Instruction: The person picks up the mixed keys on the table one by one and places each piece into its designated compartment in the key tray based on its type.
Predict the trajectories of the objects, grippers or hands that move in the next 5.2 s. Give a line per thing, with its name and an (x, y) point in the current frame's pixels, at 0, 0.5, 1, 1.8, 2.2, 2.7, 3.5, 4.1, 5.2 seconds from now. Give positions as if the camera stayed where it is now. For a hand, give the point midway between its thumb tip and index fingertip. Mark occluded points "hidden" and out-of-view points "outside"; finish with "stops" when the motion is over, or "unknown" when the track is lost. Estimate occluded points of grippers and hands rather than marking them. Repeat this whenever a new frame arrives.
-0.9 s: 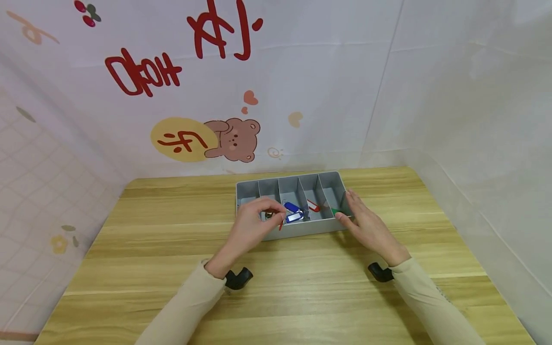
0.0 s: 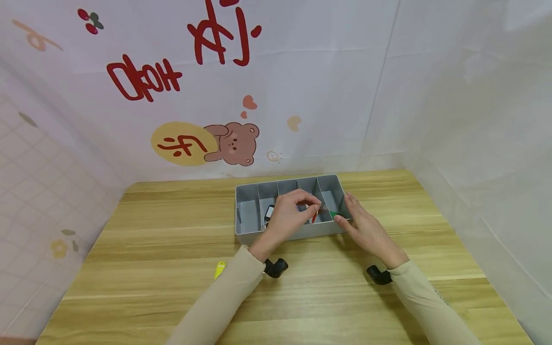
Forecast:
key with yellow tag: (219, 271) (219, 271) (219, 271) (219, 271) (219, 271) (219, 271) (219, 271) (219, 271) (221, 286)
left hand: (321, 207) (325, 203) (327, 204) (327, 203) (322, 215) (303, 235) (257, 256) (231, 264) (222, 288)

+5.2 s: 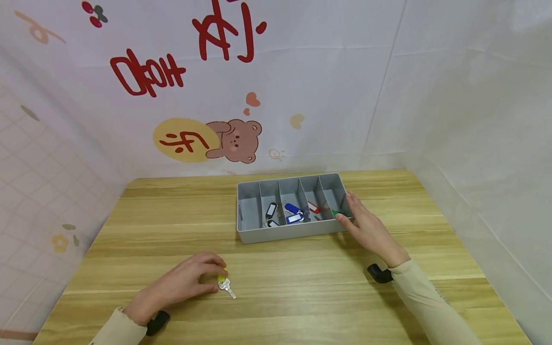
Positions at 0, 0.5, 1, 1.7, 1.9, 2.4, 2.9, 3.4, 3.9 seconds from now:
key with yellow tag: (224, 283) (227, 282) (227, 275) (229, 257) (234, 249) (244, 230) (250, 217) (253, 211) (252, 210)
left hand: (224, 285) (223, 285) (225, 272) (229, 252) (233, 245) (243, 225) (249, 210) (253, 204) (253, 205)

